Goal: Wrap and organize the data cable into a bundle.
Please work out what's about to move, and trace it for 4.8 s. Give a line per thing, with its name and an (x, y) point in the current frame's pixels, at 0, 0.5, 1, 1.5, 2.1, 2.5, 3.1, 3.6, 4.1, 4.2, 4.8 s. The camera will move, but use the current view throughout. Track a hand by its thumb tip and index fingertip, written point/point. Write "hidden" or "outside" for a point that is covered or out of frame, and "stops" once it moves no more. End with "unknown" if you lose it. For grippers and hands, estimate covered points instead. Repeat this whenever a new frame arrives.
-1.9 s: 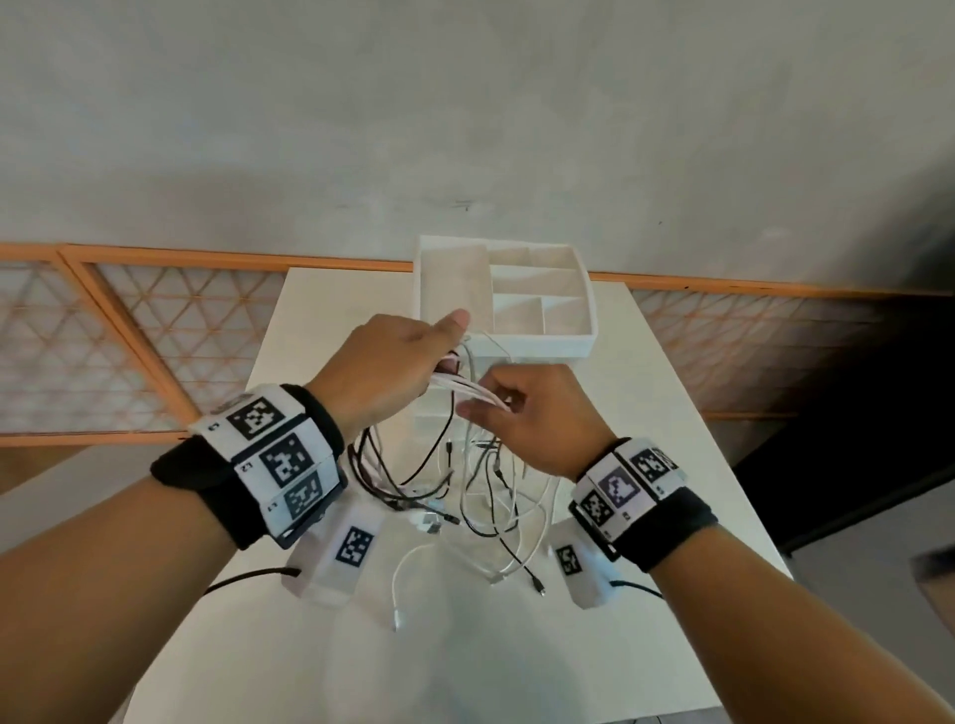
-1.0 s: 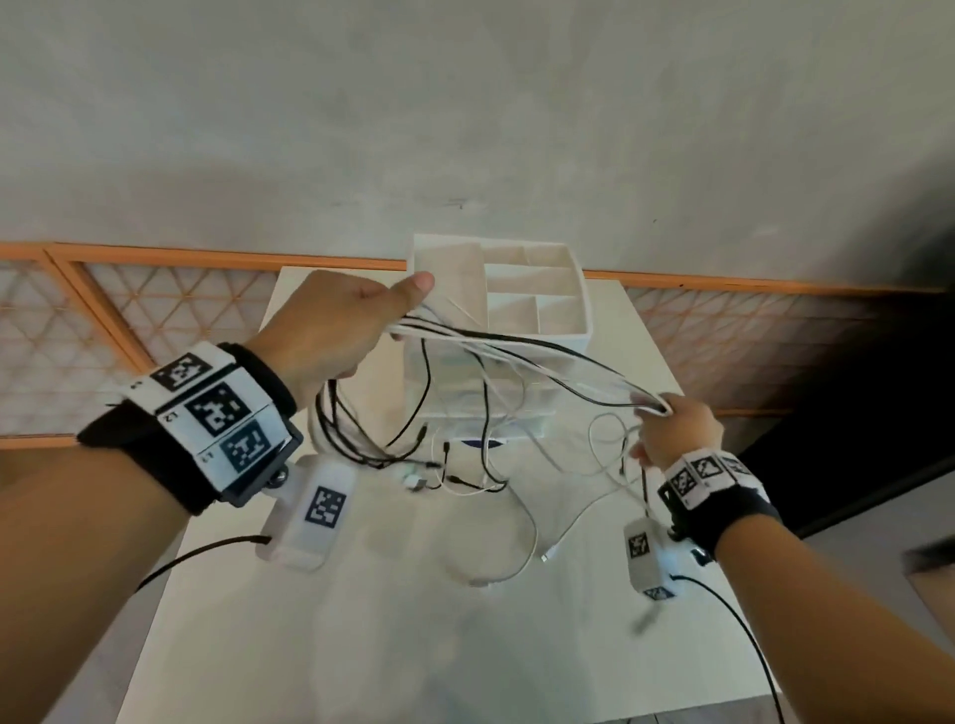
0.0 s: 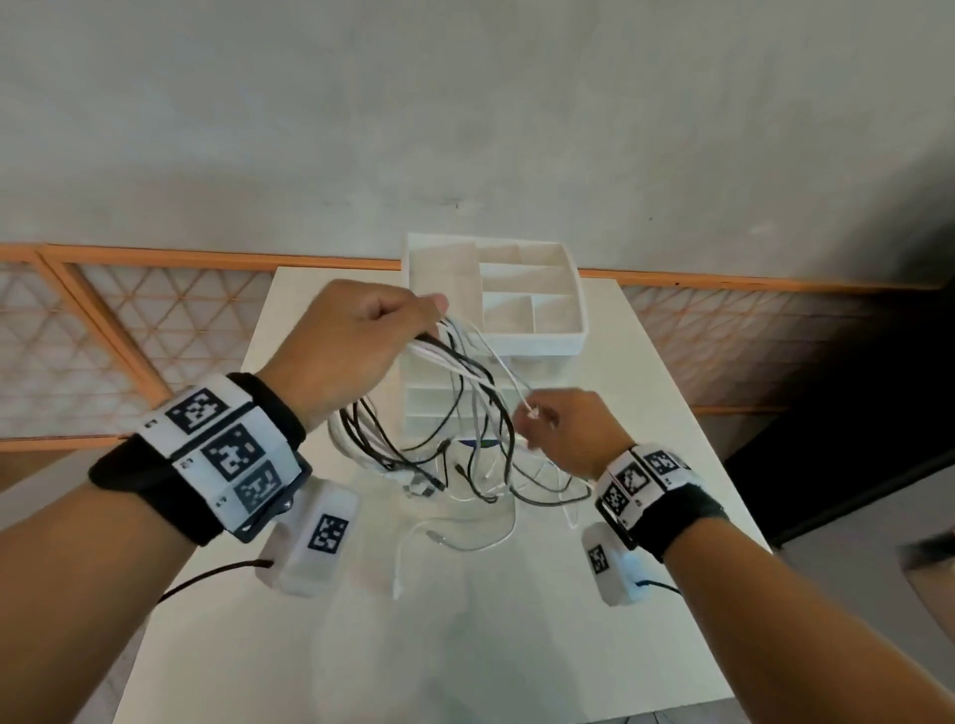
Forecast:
bundle of black and white data cables: (455, 364) (456, 364) (482, 370) (523, 354) (483, 421) (482, 380) (488, 404) (523, 363) (609, 209) (611, 235) (589, 507)
left hand: (437, 294)/(423, 343) (418, 273)/(426, 317) (450, 319)/(399, 365) (417, 325)/(366, 375) (483, 374)/(441, 415) (421, 284)/(382, 339) (456, 328)/(422, 372) (472, 421)/(435, 445) (497, 283)/(499, 302) (498, 296)/(507, 307) (472, 476)/(476, 486)
right hand: (520, 417)/(517, 428) (624, 428)/(624, 395) (517, 380)/(535, 394) (638, 353)/(627, 345) (491, 438)/(491, 419) (570, 473)/(581, 492) (584, 499)/(575, 427) (590, 352)/(595, 366) (706, 125)/(713, 145) (703, 172)/(716, 173) (642, 500)/(617, 451)

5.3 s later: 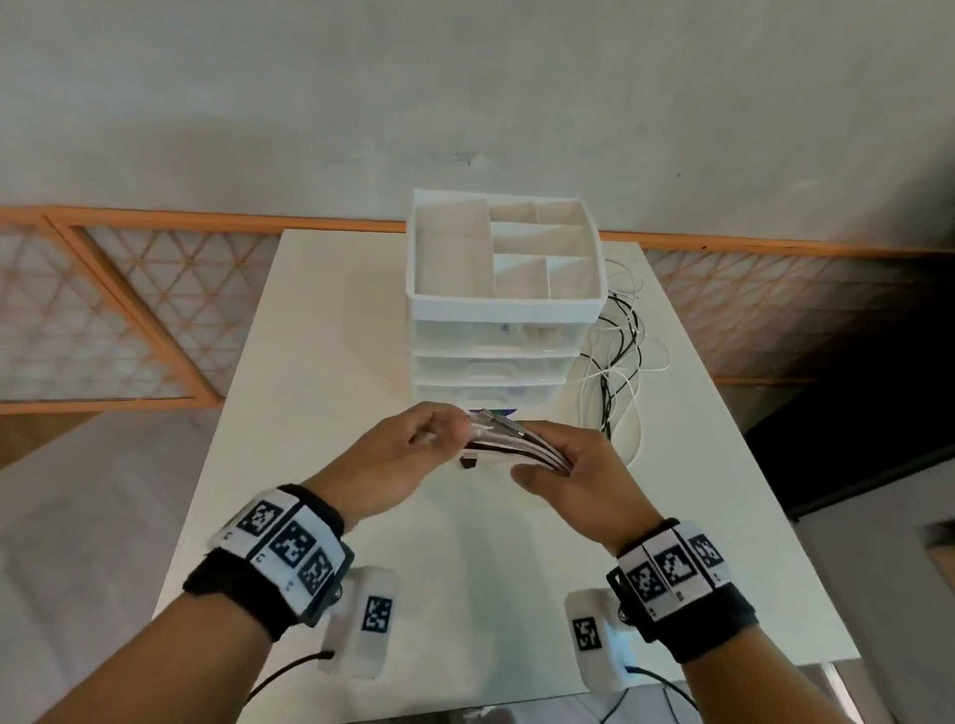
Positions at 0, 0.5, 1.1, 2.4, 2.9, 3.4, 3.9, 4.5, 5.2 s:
bundle of black and white data cables: (515, 442) (464, 445) (451, 483) (452, 460) (451, 455) (446, 453) (457, 447) (458, 443) (483, 440)
left hand: (472, 415)/(477, 418) (417, 380)/(463, 426) (466, 388)/(485, 450) (435, 394)/(455, 450) (421, 378)/(467, 445) (416, 371)/(457, 442) (453, 395)/(458, 431) (443, 378)/(436, 401) (499, 398)/(443, 461)
right hand: (518, 471)/(494, 429) (492, 448)/(469, 414) (453, 450)/(429, 410) (458, 457)/(466, 439) (467, 433)/(463, 424) (461, 431)/(453, 428) (448, 448)/(444, 416) (480, 467)/(485, 491) (495, 444)/(480, 443)

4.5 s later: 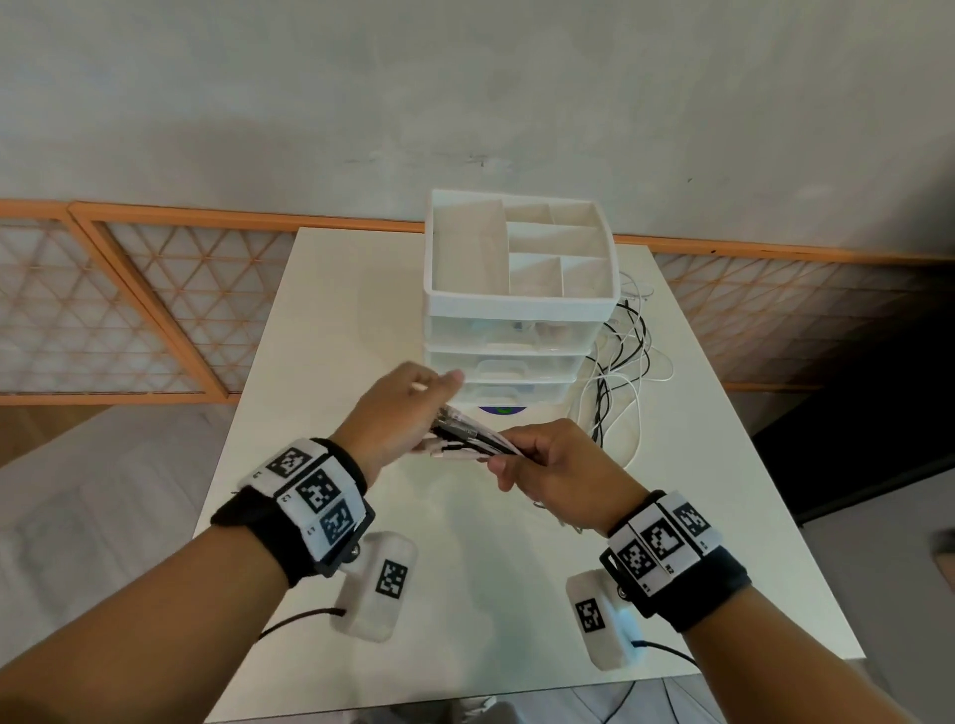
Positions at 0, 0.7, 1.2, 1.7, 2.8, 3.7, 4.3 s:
bundle of black and white data cables: (475, 434) (501, 431) (518, 423) (490, 344) (481, 364) (439, 357) (494, 398)
left hand: (461, 371)/(453, 394) (517, 391)/(461, 451) (507, 385)/(452, 428) (433, 314)/(459, 353) (520, 405)/(497, 428) (491, 323)/(464, 379) (486, 436)/(458, 449)
right hand: (495, 458)/(501, 482) (512, 436)/(498, 434) (523, 465)/(511, 429) (553, 371)/(534, 362) (509, 339)/(491, 345) (490, 444)/(530, 458) (517, 407)/(545, 412)

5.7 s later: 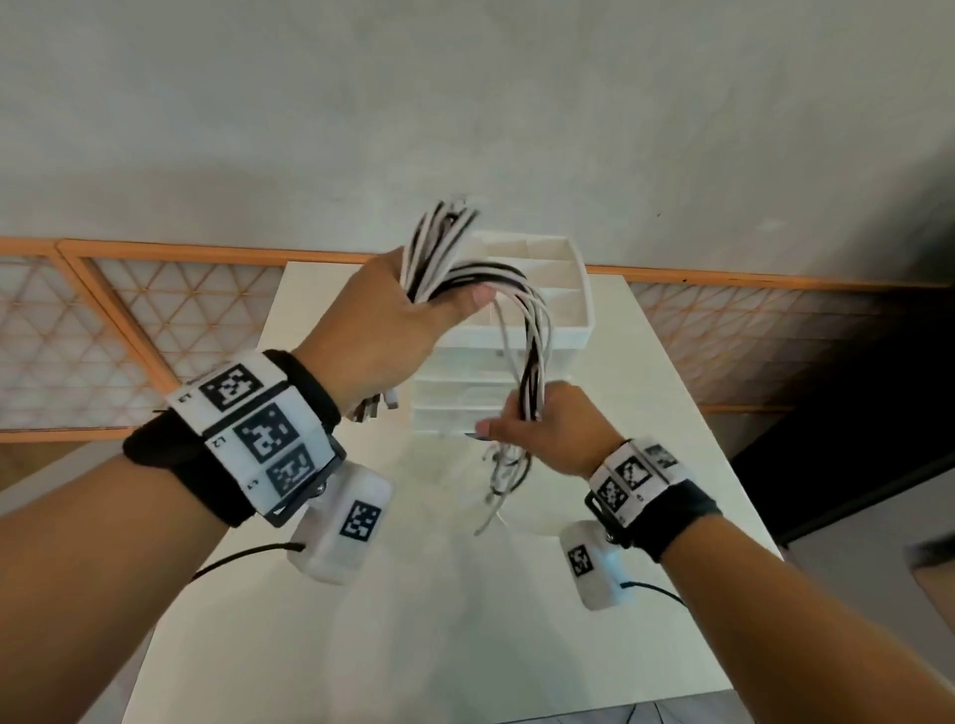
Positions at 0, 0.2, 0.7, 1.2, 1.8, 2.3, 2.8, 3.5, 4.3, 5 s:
bundle of black and white data cables: (455, 279) (439, 294) (401, 264) (393, 263) (423, 308) (376, 286) (473, 301) (447, 347) (442, 335) (442, 351)
left hand: (486, 282)/(469, 302) (459, 294)/(440, 325) (428, 259)/(424, 291) (405, 262)/(402, 292) (439, 310)/(429, 348) (386, 283)/(381, 318) (512, 314)/(481, 360) (515, 332)/(488, 396) (461, 342)/(442, 373) (489, 321)/(490, 347)
right hand: (480, 423)/(518, 439) (551, 429)/(577, 444) (623, 424)/(624, 421) (613, 370)/(624, 422) (631, 367)/(658, 336) (600, 479)/(676, 416) (494, 365)/(499, 325) (471, 376)/(456, 351) (522, 336)/(491, 382) (462, 408)/(446, 363)

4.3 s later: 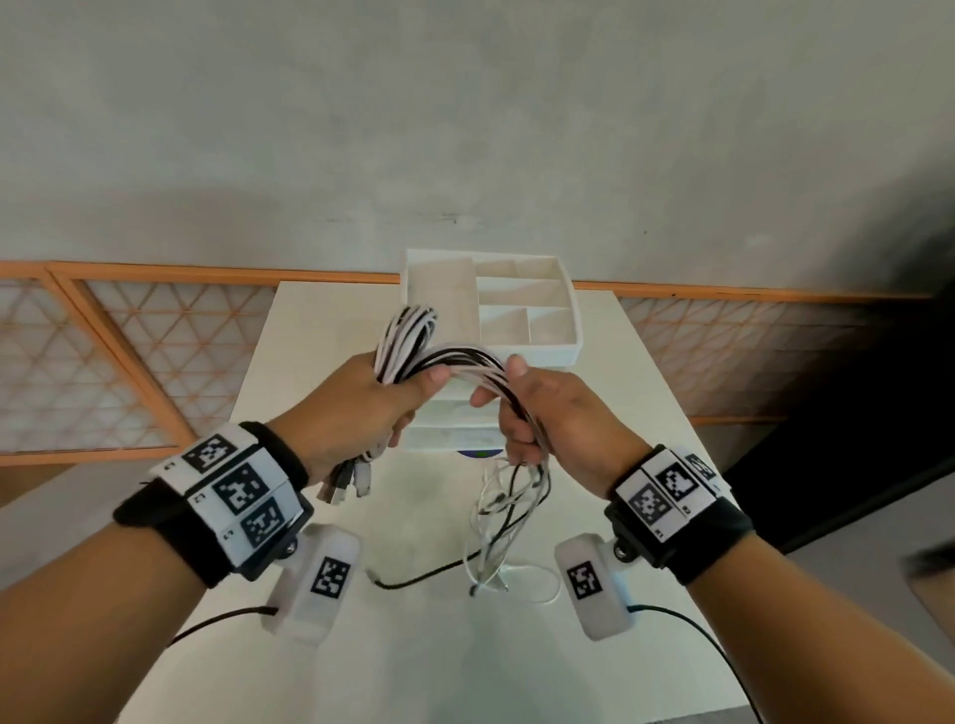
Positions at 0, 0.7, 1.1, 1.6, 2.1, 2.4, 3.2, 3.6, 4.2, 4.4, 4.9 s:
bundle of black and white data cables: (430, 358) (430, 374) (416, 381) (394, 380) (464, 427) (416, 345) (467, 444) (446, 394) (413, 399) (405, 392) (393, 357)
left hand: (448, 364)/(430, 395) (476, 344)/(478, 369) (460, 347)/(463, 366) (452, 346)/(443, 372) (497, 465)/(479, 459) (457, 343)/(445, 351) (500, 471)/(471, 476) (463, 418)/(470, 421) (480, 369)/(473, 392) (452, 373)/(444, 382) (434, 357)/(434, 340)
right hand: (508, 359)/(478, 404) (450, 430)/(434, 385) (452, 467)/(464, 462) (458, 483)/(485, 481) (492, 428)/(500, 432) (429, 514)/(435, 426) (516, 435)/(522, 438) (492, 404)/(502, 406) (449, 417)/(430, 408) (431, 441)/(429, 383) (488, 439)/(488, 392)

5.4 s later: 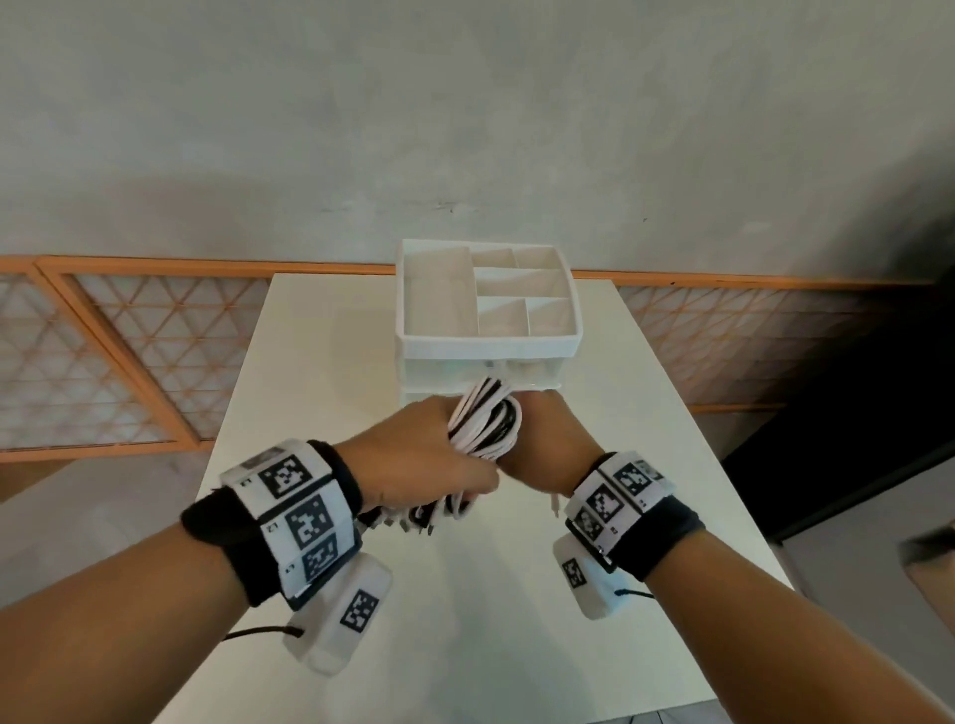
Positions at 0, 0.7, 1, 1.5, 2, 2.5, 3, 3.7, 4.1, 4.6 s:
bundle of black and white data cables: (477, 430) (419, 385) (426, 389) (420, 390) (434, 393) (433, 393) (430, 417) (417, 408) (412, 401) (427, 415)
left hand: (500, 476)/(498, 465) (452, 408)/(443, 400) (466, 397)/(461, 407) (468, 386)/(469, 402) (474, 406)/(474, 389) (474, 409)/(467, 396) (463, 412)/(479, 395) (461, 403)/(468, 384) (452, 403)/(451, 402) (468, 373)/(471, 388)
right hand: (484, 442)/(488, 437) (500, 388)/(483, 413) (495, 384)/(478, 394) (478, 369)/(476, 371) (464, 395)/(476, 404) (503, 329)/(495, 350) (485, 380)/(471, 369) (508, 389)/(510, 355) (516, 380)/(489, 388) (482, 387)/(472, 357)

